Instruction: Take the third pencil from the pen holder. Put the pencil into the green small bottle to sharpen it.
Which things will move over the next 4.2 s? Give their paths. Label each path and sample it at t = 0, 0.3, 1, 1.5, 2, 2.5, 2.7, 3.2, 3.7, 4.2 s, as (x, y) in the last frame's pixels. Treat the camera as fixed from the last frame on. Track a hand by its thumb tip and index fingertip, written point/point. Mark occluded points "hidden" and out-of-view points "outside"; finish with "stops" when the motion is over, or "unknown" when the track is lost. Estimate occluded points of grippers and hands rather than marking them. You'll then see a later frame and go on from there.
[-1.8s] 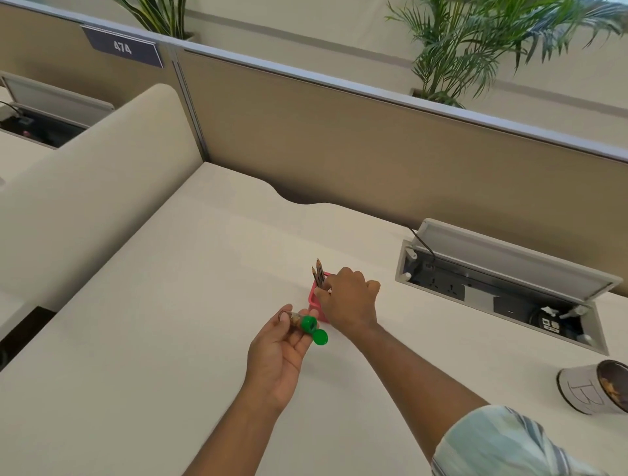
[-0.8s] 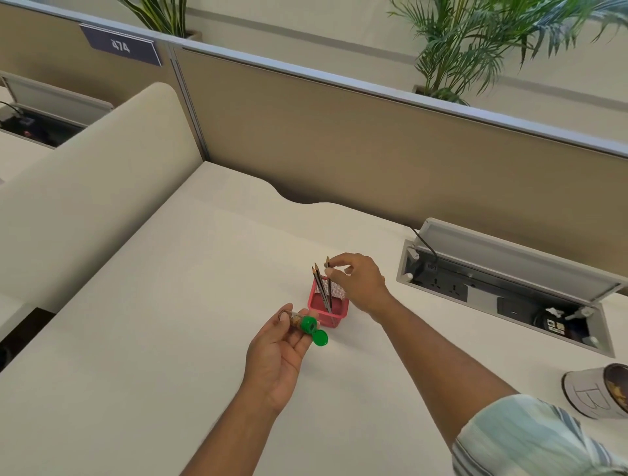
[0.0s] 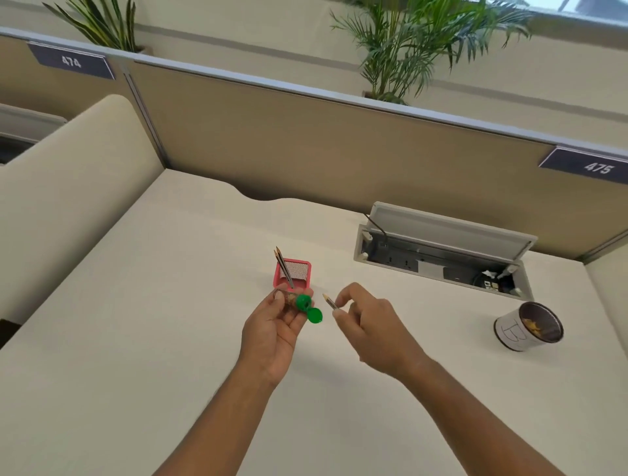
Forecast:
dark striped pencil: (337, 308) (342, 336) (351, 346) (349, 346) (350, 345) (355, 348) (350, 339) (341, 341) (347, 335) (351, 342)
small clear sharpener bottle: (290, 299) (301, 305) (311, 315) (307, 310) (305, 309) (312, 312) (309, 309) stops
green flip-top sharpener cap: (303, 302) (314, 310) (326, 326) (323, 319) (320, 318) (327, 322) (324, 318) (320, 319) stops
left hand: (281, 295)/(294, 285) (288, 302)/(300, 295) (302, 313)/(308, 301) (296, 309)/(303, 299) (295, 309)/(301, 299) (302, 310)/(307, 298) (300, 308)/(304, 296) (295, 306)/(300, 293) stops
right hand: (338, 309)/(337, 308) (347, 339)/(337, 328) (341, 349)/(352, 344) (356, 349)/(355, 352) (359, 350)/(352, 349) (361, 350)/(368, 352) (362, 361)/(369, 368) (341, 341)/(353, 352) (357, 351)/(366, 363) (351, 346)/(364, 351)

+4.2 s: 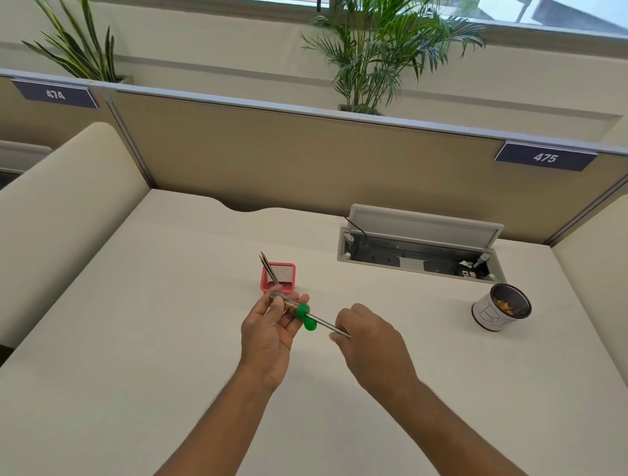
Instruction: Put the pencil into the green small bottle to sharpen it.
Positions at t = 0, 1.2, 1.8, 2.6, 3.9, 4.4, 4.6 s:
dark striped pencil: (332, 328) (337, 328) (339, 324) (340, 328) (333, 324) (343, 336) (344, 334)
small clear sharpener bottle: (289, 304) (296, 300) (302, 302) (302, 303) (305, 306) (286, 306) (278, 306)
green flip-top sharpener cap: (302, 311) (310, 307) (316, 309) (316, 310) (319, 315) (301, 312) (292, 311)
left hand: (278, 302)/(283, 288) (284, 298)/(290, 286) (291, 299)/(294, 285) (292, 300)/(294, 284) (294, 304)/(301, 290) (276, 304)/(285, 292) (269, 306)/(280, 293)
right hand: (332, 332)/(344, 335) (319, 340)/(346, 329) (327, 323)/(350, 327) (326, 339)/(349, 329) (341, 321)/(341, 334) (354, 328)/(347, 347) (354, 327)/(348, 343)

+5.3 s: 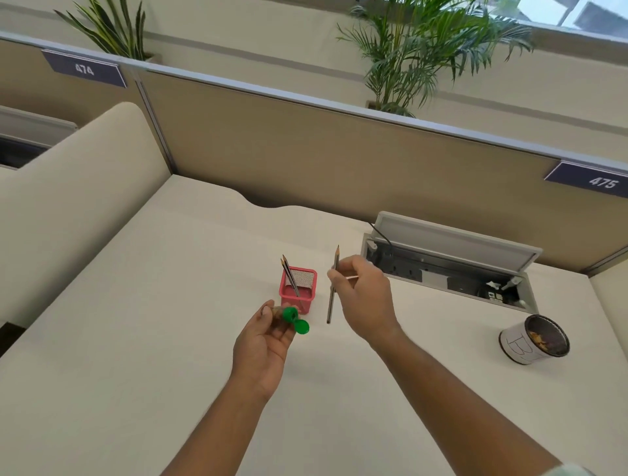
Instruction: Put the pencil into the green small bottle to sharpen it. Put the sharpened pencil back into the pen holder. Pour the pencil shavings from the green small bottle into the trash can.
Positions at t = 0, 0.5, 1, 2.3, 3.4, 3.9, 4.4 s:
dark striped pencil: (333, 285) (300, 266) (297, 278) hidden hidden hidden hidden
small clear sharpener bottle: (279, 313) (272, 313) (276, 310) (354, 328) hidden hidden hidden
green flip-top sharpener cap: (290, 315) (283, 313) (287, 310) (369, 323) (513, 393) (549, 396) (545, 374)
left hand: (271, 310)/(277, 302) (265, 310)/(272, 305) (268, 309)/(275, 304) (347, 328)/(343, 319) (508, 402)/(517, 409) (541, 403)/(557, 419) (536, 377)/(538, 389)
right hand: (331, 268)/(331, 270) (302, 254)/(304, 253) (296, 272)/(301, 267) (378, 327)/(374, 318) (503, 391)/(510, 391) (541, 394)/(549, 399) (536, 369)/(550, 377)

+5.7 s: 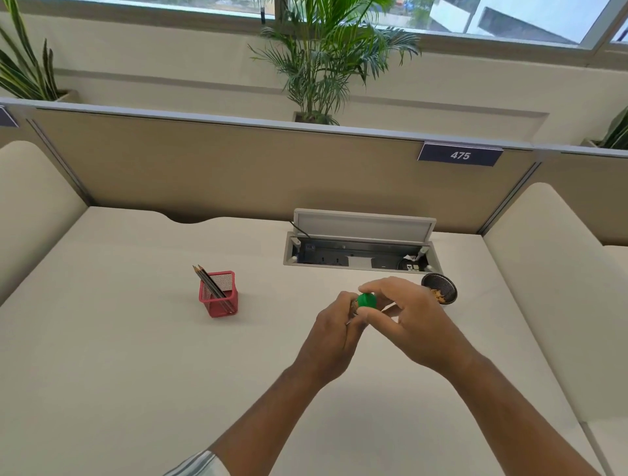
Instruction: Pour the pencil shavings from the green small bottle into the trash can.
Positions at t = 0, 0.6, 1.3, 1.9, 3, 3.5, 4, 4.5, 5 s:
small clear sharpener bottle: (354, 308) (360, 308) (398, 303) (417, 300) (363, 303) (406, 301) (449, 295) (460, 279) (454, 280)
green flip-top sharpener cap: (366, 301) (376, 299) (417, 293) (443, 290) (387, 329) stops
left hand: (367, 308)/(363, 309) (374, 308)/(369, 309) (412, 303)/(404, 304) (427, 298)/(426, 299) (371, 304)/(373, 302) (418, 297)/(416, 296) (461, 298)/(457, 277) (396, 301)/(388, 281) (364, 312)/(370, 289)
right hand: (361, 307)/(359, 287) (373, 305)/(370, 287) (416, 302)/(413, 285) (445, 295)/(441, 284) (384, 334)/(388, 324) (421, 311)/(396, 313) (455, 292)/(439, 291) (465, 274)/(479, 271) (449, 278)/(459, 270)

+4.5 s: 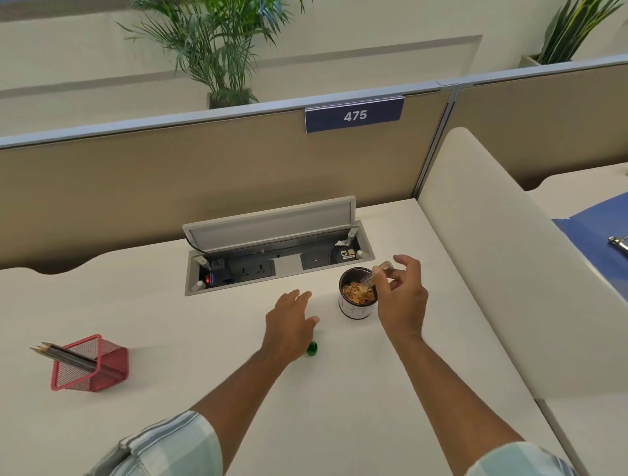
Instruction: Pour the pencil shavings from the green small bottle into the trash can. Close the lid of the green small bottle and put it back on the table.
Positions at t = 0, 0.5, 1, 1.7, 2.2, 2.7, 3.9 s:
small clear sharpener bottle: (376, 275) (371, 276) (370, 271) (371, 272) (323, 301) (253, 333) (216, 379)
green flip-top sharpener cap: (311, 348) (311, 348) (311, 348) (311, 348) (311, 348) (311, 349) (253, 359)
left hand: (315, 313)/(306, 288) (287, 331)/(292, 299) (285, 332)/(292, 299) (289, 313)/(288, 300) (311, 311)/(315, 291) (251, 331)/(255, 318) (223, 385)/(225, 366)
right hand: (380, 268)/(396, 260) (364, 275)/(375, 262) (368, 273)/(385, 243) (379, 267)/(390, 264) (332, 303)/(329, 298) (305, 339)/(318, 326) (234, 381)/(239, 359)

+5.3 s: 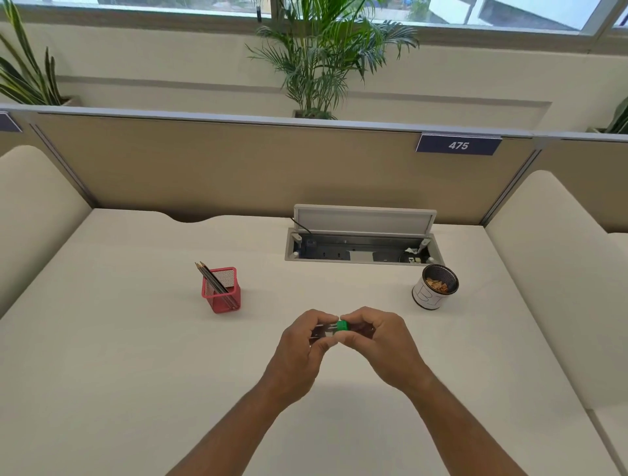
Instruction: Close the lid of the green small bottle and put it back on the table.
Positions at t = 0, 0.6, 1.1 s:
small clear sharpener bottle: (324, 330) (313, 340) (309, 342)
green flip-top sharpener cap: (341, 326) (315, 325) (309, 330)
left hand: (333, 333)/(336, 321) (322, 336)/(318, 334) (310, 346)/(307, 341)
right hand: (337, 333)/(338, 323) (320, 328)/(317, 323) (307, 358)/(311, 329)

